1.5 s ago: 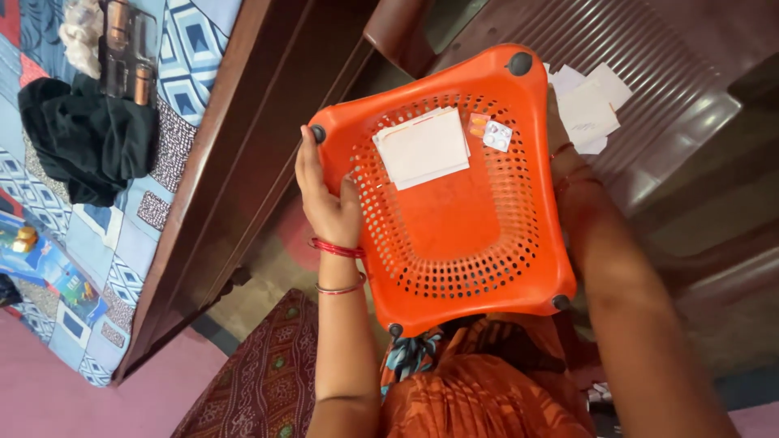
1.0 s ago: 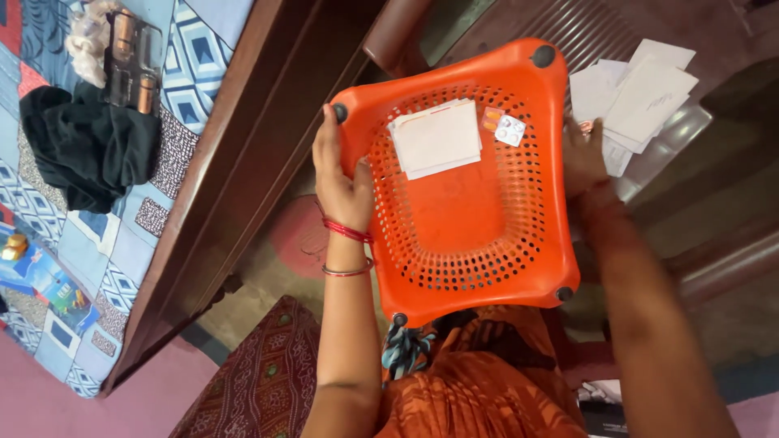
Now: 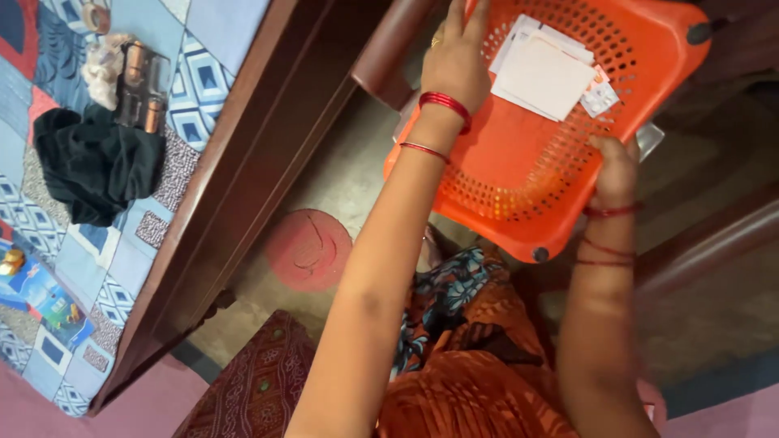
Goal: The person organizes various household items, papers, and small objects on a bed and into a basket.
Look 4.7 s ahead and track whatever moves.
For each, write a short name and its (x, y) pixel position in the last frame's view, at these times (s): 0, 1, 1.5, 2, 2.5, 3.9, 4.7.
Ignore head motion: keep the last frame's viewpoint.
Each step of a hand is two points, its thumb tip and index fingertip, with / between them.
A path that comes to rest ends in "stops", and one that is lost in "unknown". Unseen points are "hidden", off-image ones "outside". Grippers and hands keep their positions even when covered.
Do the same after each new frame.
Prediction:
orange plastic basket: (542, 116) (518, 113) (529, 118) (540, 128) (548, 153) stops
stack of white papers and receipts: hidden hidden hidden (687, 137) outside (603, 179) outside
white envelope with address window: hidden hidden hidden hidden hidden (642, 149) (509, 250)
cream envelope: hidden hidden hidden hidden (749, 242) (539, 145) hidden
left hand: (473, 62)/outside (555, 254)/(586, 241) (545, 250)/(577, 238) (555, 249)/(583, 238) (634, 234)/(630, 171) (519, 174)/(510, 153) (441, 231)/(454, 211)
right hand: (598, 138)/(606, 102) (598, 115)/(615, 117) (604, 112)/(624, 118) (620, 130)/(641, 141) (709, 243)/(723, 210) (614, 166)/(629, 163) (527, 269)/(533, 248)

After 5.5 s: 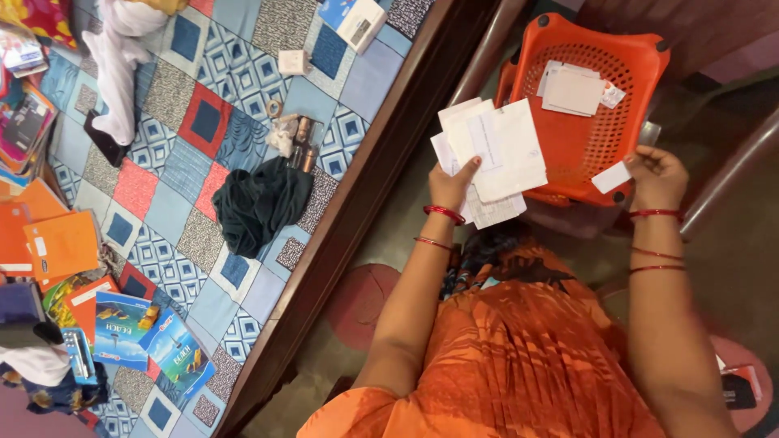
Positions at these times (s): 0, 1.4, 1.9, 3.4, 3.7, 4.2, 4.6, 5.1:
stack of white papers and receipts: (477, 168) (490, 153) (494, 149) (494, 137) (500, 136) (495, 134) (480, 146) (492, 146)
white envelope with address window: (504, 151) (519, 122) (519, 126) (562, 69) (562, 69) (562, 69) (562, 69) hidden
small white card: (611, 178) (544, 94) hidden hidden hidden hidden hidden hidden
cream envelope: hidden hidden hidden (498, 111) (509, 111) (533, 109) (572, 115) (567, 86)
envelope with orange stripe: hidden hidden hidden hidden hidden (502, 87) (486, 96) (497, 96)
left hand: (478, 159)/(469, 154) (492, 147)/(480, 145) (495, 143)/(484, 142) (485, 125)/(482, 128) (496, 124)/(491, 125) (492, 124)/(486, 123) (476, 136)/(470, 137) (488, 136)/(483, 136)
right hand: (628, 156)/(637, 147) (556, 77)/(551, 73) (547, 82)/(547, 80) (556, 110)/(546, 124) (521, 116)/(535, 109) (550, 115)/(552, 113) (577, 128)/(574, 127) (563, 113)/(560, 118)

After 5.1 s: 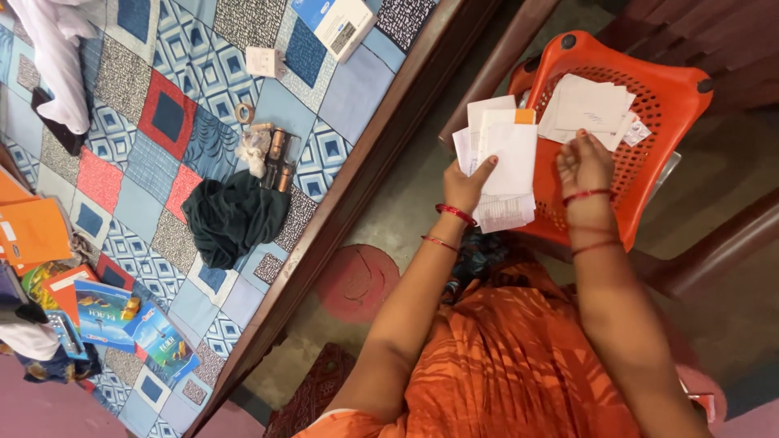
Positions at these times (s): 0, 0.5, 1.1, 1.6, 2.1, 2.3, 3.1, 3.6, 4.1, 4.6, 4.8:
folded white paper: (509, 158) (540, 155) (585, 102) (585, 96) (585, 96) (585, 96) hidden hidden hidden hidden hidden
envelope with orange stripe: (509, 118) (528, 128) (514, 139) (532, 154) (554, 146) (563, 134) (578, 102) (557, 108) stops
small folded white paper: hidden hidden hidden hidden hidden (523, 130) (505, 151) (514, 148) (524, 146) (571, 130) (584, 116)
small white paper slip: hidden hidden hidden hidden (500, 150) (500, 151) (473, 154) (484, 150) (488, 156) (473, 154) (471, 158)
left hand: (493, 159)/(488, 154) (503, 152)/(497, 148) (485, 160)/(480, 156) (507, 158)/(499, 149) (517, 168)/(509, 153) (513, 167)/(506, 153) (484, 165)/(474, 155) (496, 163)/(485, 152) (499, 168)/(489, 158) (488, 162)/(477, 155) (486, 167)/(477, 159)
right hand: (581, 133)/(577, 137) (555, 152)/(564, 148) (593, 116)/(575, 122) (536, 141)/(540, 136) (567, 130)/(564, 128) (579, 130)/(572, 126) (582, 120)/(574, 123) (521, 158)/(528, 153) (543, 147)/(545, 147) (588, 133)/(592, 130) (595, 126)/(594, 125)

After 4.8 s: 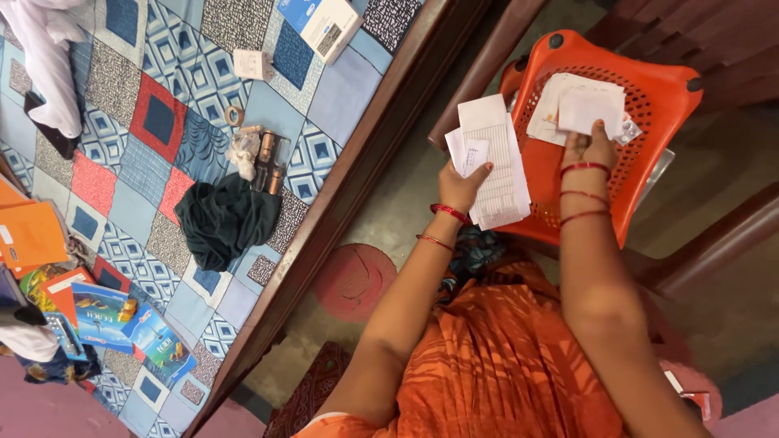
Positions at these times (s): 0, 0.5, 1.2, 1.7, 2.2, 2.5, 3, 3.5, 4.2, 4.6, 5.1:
orange plastic basket: (594, 137) (594, 137) (594, 137) (594, 137) (594, 137) (594, 137) (594, 137) (585, 139) (583, 149) (592, 146) (593, 170)
stack of white papers and receipts: (492, 163) (500, 161) (510, 160) (498, 166) (512, 158) (532, 147) (582, 119) (574, 116) stops
small folded white paper: (590, 111) (594, 94) (594, 94) (594, 94) (594, 94) (594, 94) hidden hidden hidden hidden hidden
small white paper slip: (475, 156) (485, 154) (536, 144) (549, 108) (549, 96) hidden hidden hidden hidden hidden hidden
left hand: (490, 164)/(480, 157) (498, 164)/(488, 155) (507, 169)/(499, 156) (495, 172)/(487, 160) (495, 156)/(500, 149) (510, 160)/(512, 143) (496, 163)/(499, 142) (497, 169)/(496, 150) (502, 182)/(489, 145) (506, 175)/(499, 148) (490, 181)/(495, 165)
right hand: (600, 121)/(600, 120) (571, 123)/(578, 121) (543, 142)/(552, 138) (571, 95)/(574, 92) (523, 154)/(529, 135) (543, 152)/(541, 143) (577, 125)/(575, 119) (558, 128)/(557, 129) (613, 190)/(650, 174) (612, 209)/(636, 197) (603, 224)/(625, 217)

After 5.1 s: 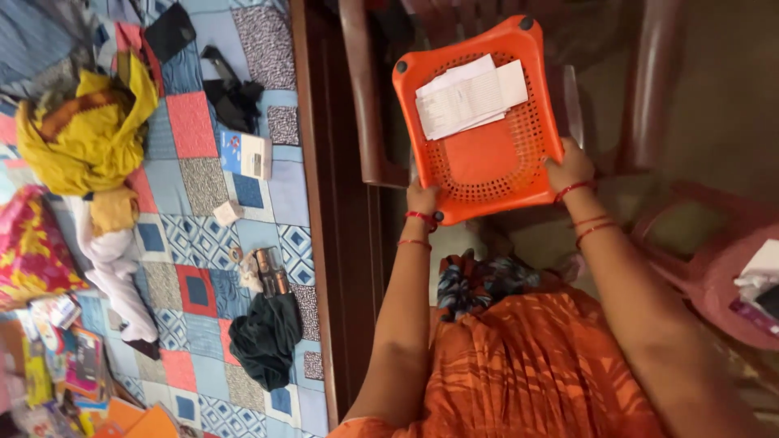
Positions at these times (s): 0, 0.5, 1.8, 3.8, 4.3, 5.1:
orange plastic basket: (482, 124) (526, 175) outside outside outside outside
left hand: (438, 185)/(434, 171) (455, 233)/(453, 211) (630, 293)/(650, 281) outside outside outside
right hand: (543, 155)/(558, 138) (591, 226)/(602, 200) outside unknown

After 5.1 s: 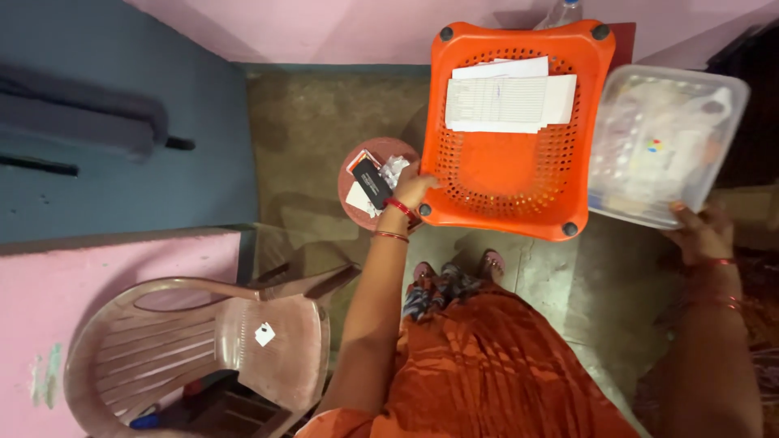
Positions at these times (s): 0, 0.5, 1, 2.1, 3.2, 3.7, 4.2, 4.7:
clear plastic lidded box: (660, 146) (638, 134) (639, 129) hidden hidden hidden hidden hidden
small white tags with black mark: (264, 333) (264, 333) (264, 333) (264, 333) (264, 333) (266, 322) (266, 322) (270, 389)
left hand: (435, 180)/(439, 166) (438, 176)/(439, 163) (429, 182)/(420, 164) (283, 369)/(275, 356) (283, 366)/(281, 363) (290, 366)/(287, 364) (286, 369)/(287, 368) (264, 394)/(269, 393)
right hand: (680, 203)/(683, 198) (657, 182)/(664, 180) (662, 169)/(699, 148) (262, 409)/(255, 392) (268, 336)/(258, 324) (270, 325)/(262, 315) (267, 323)/(265, 316) (269, 386)/(273, 384)

